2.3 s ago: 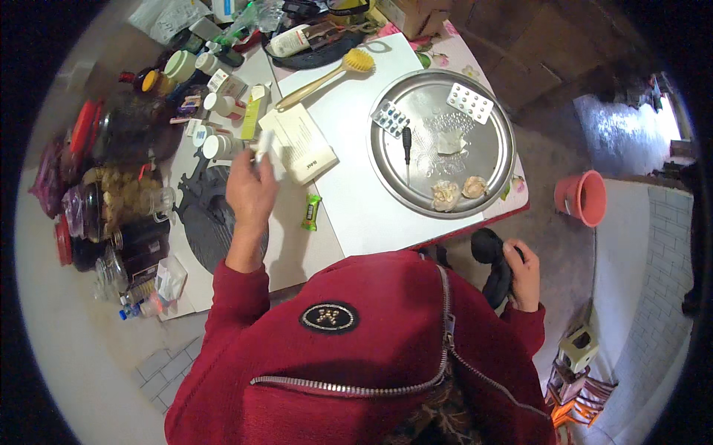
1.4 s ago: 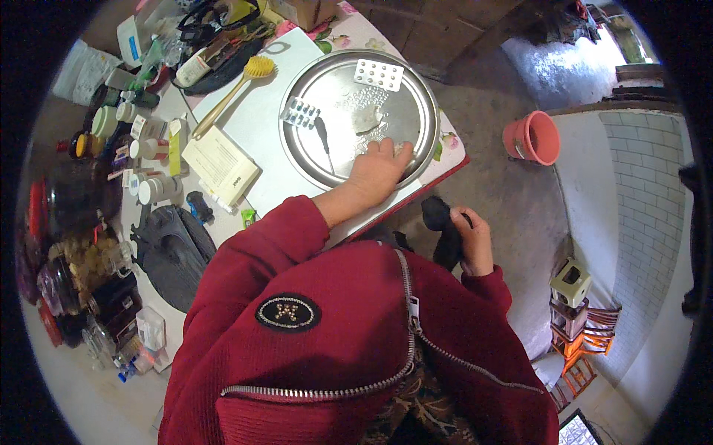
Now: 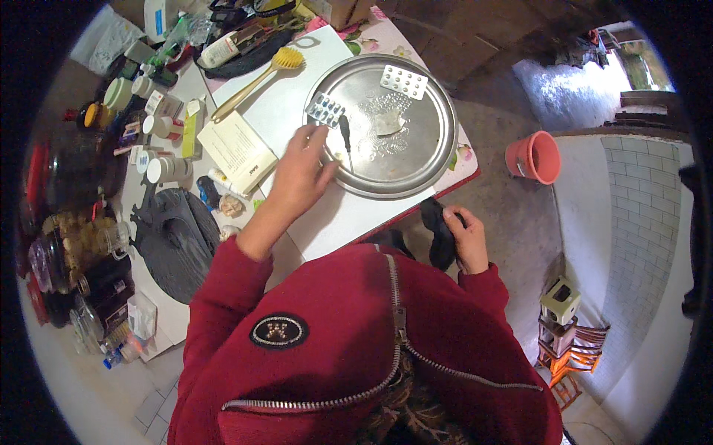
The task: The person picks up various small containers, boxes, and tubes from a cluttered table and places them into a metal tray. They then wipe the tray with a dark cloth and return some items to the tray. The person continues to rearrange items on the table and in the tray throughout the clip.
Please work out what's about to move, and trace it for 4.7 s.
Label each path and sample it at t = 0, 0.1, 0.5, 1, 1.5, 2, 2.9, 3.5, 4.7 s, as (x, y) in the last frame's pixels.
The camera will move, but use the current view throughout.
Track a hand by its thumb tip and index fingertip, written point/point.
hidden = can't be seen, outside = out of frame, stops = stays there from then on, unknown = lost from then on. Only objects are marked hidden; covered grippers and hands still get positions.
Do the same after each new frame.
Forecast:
white pill blister pack: (403, 81) (403, 81) (403, 81) (408, 83) (421, 98) (418, 92) (376, 95) (319, 73) (230, 135)
blue capsule blister pack: (325, 110) (325, 110) (325, 110) (325, 110) (325, 110) (325, 110) (325, 110) (322, 109) (277, 107)
small translucent sachet: (387, 122) (387, 122) (397, 131) (395, 96) (398, 128) stops
left hand: (335, 164)/(325, 129) (368, 146)/(365, 113) (389, 130)/(391, 123) (385, 95)/(391, 82) (385, 126)/(383, 98) (400, 120)/(398, 102) (362, 114)/(345, 96) (313, 98)/(305, 85) (283, 129)/(270, 85)
right hand: (445, 211)/(442, 211) (451, 216)/(447, 215) (458, 220)/(452, 222) (460, 216)/(454, 217) (460, 213)/(455, 214) (448, 212)/(444, 214) stops

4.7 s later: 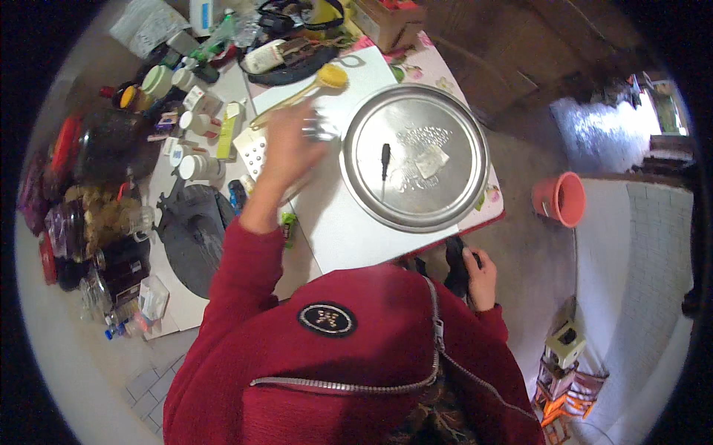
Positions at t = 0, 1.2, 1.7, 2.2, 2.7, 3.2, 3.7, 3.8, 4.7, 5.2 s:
blue capsule blister pack: (316, 126) hidden hidden hidden (256, 155) stops
black-handled screwdriver: (384, 162) (260, 128) (265, 140) (289, 141) (332, 132) stops
left hand: (320, 147)/(312, 102) (268, 134)/(263, 119) (277, 145)/(265, 129) (307, 139)/(288, 117) (417, 165)/(419, 149) (333, 169)/(329, 147) (409, 127)/(413, 116) (407, 128)/(410, 121) (396, 130)/(395, 125) (360, 69)/(361, 68)

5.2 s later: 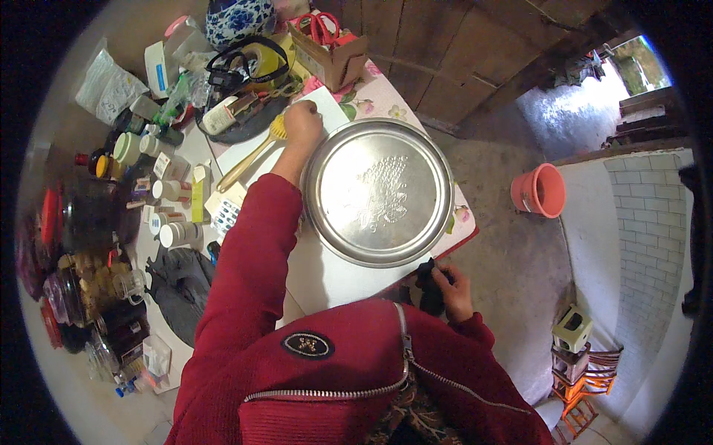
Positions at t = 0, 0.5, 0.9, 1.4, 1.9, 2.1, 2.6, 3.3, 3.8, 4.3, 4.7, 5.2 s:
round metal tray: (378, 192) (381, 192) (399, 200) (482, 244) (485, 296) (482, 305) (476, 318) (469, 318) (471, 319) (463, 307) (506, 297) (480, 304)
dark cloth: (430, 286) (437, 280) (479, 261) (444, 225) (499, 264) (528, 256) (483, 310) (512, 296) (480, 303) (444, 328) (470, 303) (514, 277)
left hand: (313, 111)/(314, 110) (316, 178)/(308, 169) (345, 181)/(349, 159) (436, 227)/(444, 211) (445, 279)/(475, 245) (444, 287)/(479, 255) (433, 314)/(468, 279) (434, 303)/(461, 280) (426, 304)/(458, 274) (420, 303)/(456, 263) (462, 321)/(481, 311) (450, 318)/(488, 283)
right hand: (433, 271)/(431, 271) (442, 260)/(440, 259) (498, 251)/(490, 244) (459, 237)/(476, 218) (457, 289)/(475, 270) (502, 258)/(521, 253) (506, 299)/(508, 303) (521, 288)/(527, 293) (447, 314)/(453, 304) (450, 330)/(458, 327) (464, 314)/(474, 291) (531, 247)/(527, 248)

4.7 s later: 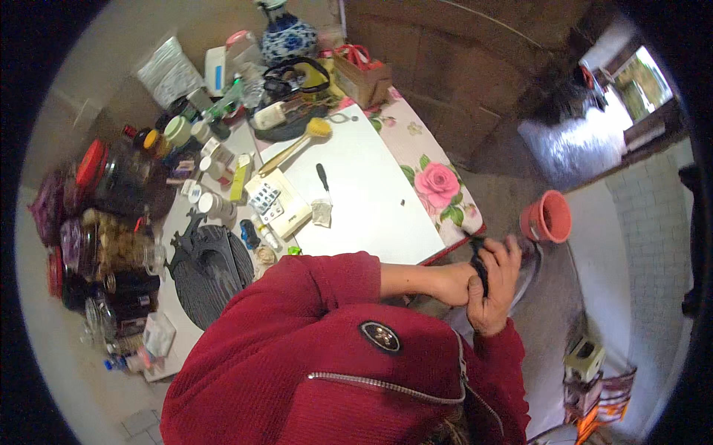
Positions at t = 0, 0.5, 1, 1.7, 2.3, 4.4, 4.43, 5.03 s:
round metal tray: (515, 284) (489, 291) (485, 287) (514, 252) (481, 300) (478, 276) stops
dark cloth: (480, 265) (521, 267) (496, 320) (549, 297) (532, 251) (496, 228) (490, 226) (503, 291)
left hand: (474, 299)/(492, 290) (463, 295)/(496, 262) (451, 294)/(479, 258) (454, 253)/(441, 191) (479, 251)/(471, 254) (468, 248)/(468, 231) (468, 242)/(468, 231) (458, 238)/(462, 225)
right hand: (475, 275)/(483, 255) (533, 236)/(530, 241) (509, 300)/(510, 308) (551, 276)/(559, 271) (514, 262)/(530, 249) (502, 231)/(509, 227) (493, 234)/(500, 227) (505, 295)/(513, 286)

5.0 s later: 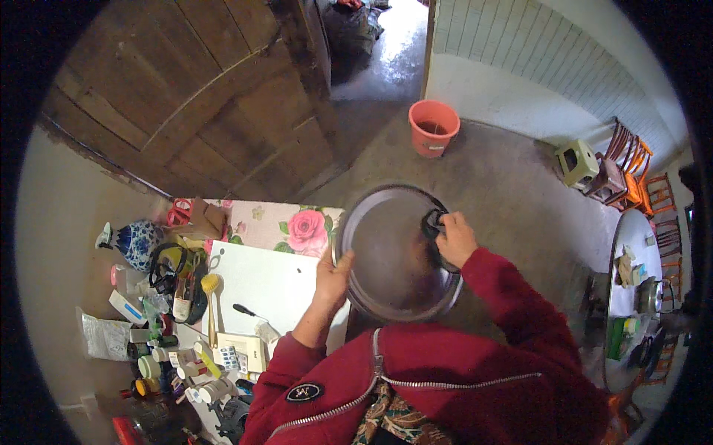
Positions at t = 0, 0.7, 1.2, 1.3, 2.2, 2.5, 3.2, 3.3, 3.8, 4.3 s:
round metal tray: (398, 253) (400, 253) (374, 238) (370, 233) (416, 190) (386, 207) (395, 226) (404, 230) (391, 241) (403, 266)
dark cloth: (435, 234) (439, 240) (413, 271) (443, 240) (459, 242) (438, 226) (370, 227) (369, 246) (395, 199) (378, 197)
left hand: (349, 252)/(346, 238) (352, 249)/(352, 236) (321, 238)/(317, 224) (316, 237)/(307, 220) (401, 267)/(406, 238) (359, 255)/(352, 229) (370, 274)/(367, 249) (372, 276)/(369, 253) (371, 277)/(368, 254) (375, 294)/(382, 270)
right hand: (439, 234)/(437, 222) (444, 236)/(444, 227) (429, 267)/(425, 262) (455, 240)/(452, 235) (465, 213)/(459, 197) (441, 232)/(444, 214) (385, 238)/(377, 219) (365, 255)/(356, 238) (406, 215)/(406, 202) (381, 183)/(388, 189)

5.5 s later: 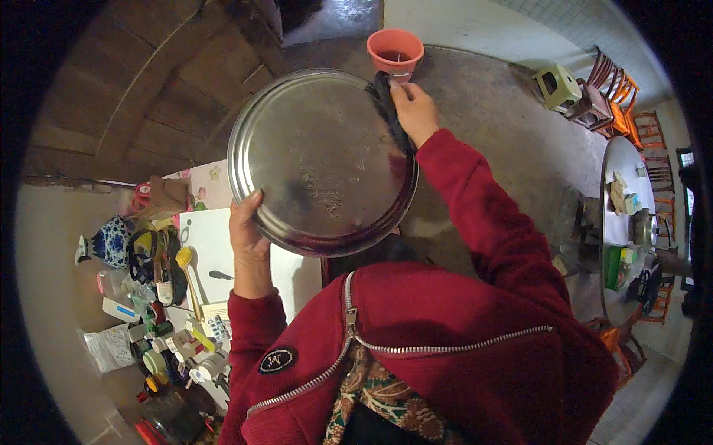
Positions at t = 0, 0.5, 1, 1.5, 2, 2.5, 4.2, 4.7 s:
round metal tray: (323, 164) (326, 144) (356, 162) (371, 195) (368, 181) (342, 167) (359, 160) (378, 196)
dark cloth: (389, 109) (335, 183) (377, 129) (345, 122) (415, 211) (416, 130) (350, 198) (383, 101)
left hand: (257, 195)/(258, 175) (290, 188)/(294, 173) (344, 216)/(339, 201) (348, 238)/(346, 215) (353, 240)/(350, 227) (259, 192)/(270, 176) (289, 190)/(302, 166) (318, 199)/(336, 192)
right hand: (392, 87)/(395, 92) (352, 188)/(349, 163) (336, 135)/(331, 118) (339, 112)/(344, 112) (402, 203)/(401, 207) (425, 103)/(411, 120) (340, 234)/(322, 207) (356, 104)/(356, 100)

